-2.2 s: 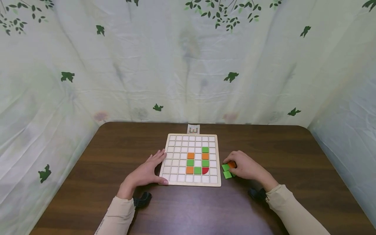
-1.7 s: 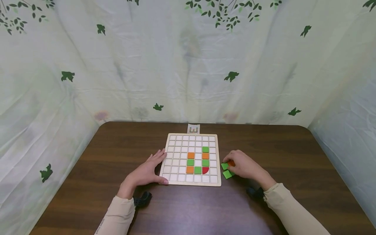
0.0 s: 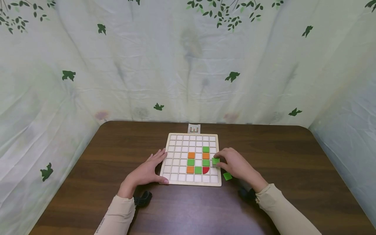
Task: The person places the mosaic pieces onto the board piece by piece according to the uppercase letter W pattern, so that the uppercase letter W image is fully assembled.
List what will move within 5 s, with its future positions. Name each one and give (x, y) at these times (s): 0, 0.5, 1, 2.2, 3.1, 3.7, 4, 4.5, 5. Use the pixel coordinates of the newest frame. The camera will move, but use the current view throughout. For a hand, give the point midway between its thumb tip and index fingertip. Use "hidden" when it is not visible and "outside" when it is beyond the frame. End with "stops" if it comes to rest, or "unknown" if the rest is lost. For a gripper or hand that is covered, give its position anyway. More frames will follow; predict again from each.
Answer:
green square tile: (216, 161) (206, 162) (197, 164) (185, 167) stops
right hand: (209, 162) (200, 163) (191, 166) (178, 168) (176, 170) (179, 167) (186, 164) (205, 162) (223, 164)

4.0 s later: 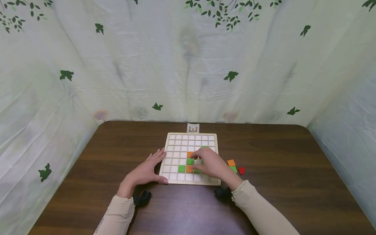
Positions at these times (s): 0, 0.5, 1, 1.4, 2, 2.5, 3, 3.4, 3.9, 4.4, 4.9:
red quarter-circle tile: (242, 170) (242, 170) (242, 170) (242, 170) (242, 170) (242, 170) (241, 170) (236, 169) (225, 167) (209, 167) (195, 167)
right hand: (185, 164) (204, 161) (222, 163) (234, 165) (235, 170) (234, 172) (234, 172) (229, 170) (218, 170) (203, 170) (189, 170)

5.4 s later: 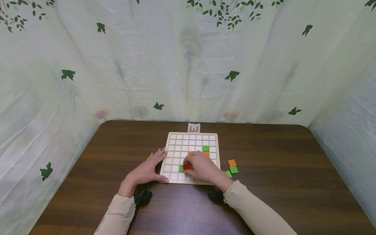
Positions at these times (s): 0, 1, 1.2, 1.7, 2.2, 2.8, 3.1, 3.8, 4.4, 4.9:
red quarter-circle tile: (186, 167) (179, 168) (180, 168) (180, 168) (175, 167) stops
right hand: (179, 169) (175, 168) (174, 167) (175, 168) (172, 169) (171, 168) (171, 169) (172, 168) (176, 163) (199, 158)

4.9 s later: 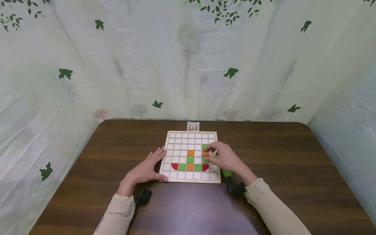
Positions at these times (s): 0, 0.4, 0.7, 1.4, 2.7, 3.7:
green square tile: (227, 174) (227, 174) (227, 174) (227, 174) (226, 168) (207, 164)
right hand: (199, 156) (214, 160) (220, 165) (224, 174) (222, 170) (204, 165)

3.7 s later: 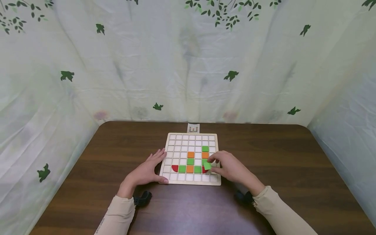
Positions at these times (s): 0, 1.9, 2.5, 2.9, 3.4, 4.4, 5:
green square tile: (207, 166) (179, 160) (176, 160) stops
right hand: (204, 167) (174, 161) (171, 161) (170, 161) (172, 158) (210, 154) (224, 158)

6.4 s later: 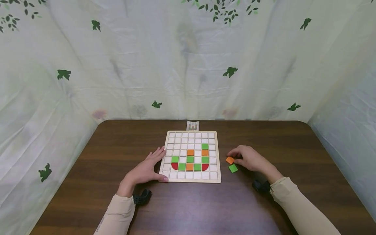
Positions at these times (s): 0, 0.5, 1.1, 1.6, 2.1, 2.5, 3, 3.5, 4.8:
orange square tile: (230, 160) (229, 157) (222, 154) (209, 153) (197, 152) (190, 152) (183, 151) (178, 150) (176, 153)
right hand: (225, 159) (225, 157) (217, 154) (205, 154) (193, 154) (185, 154) (179, 153) (174, 151) (176, 148)

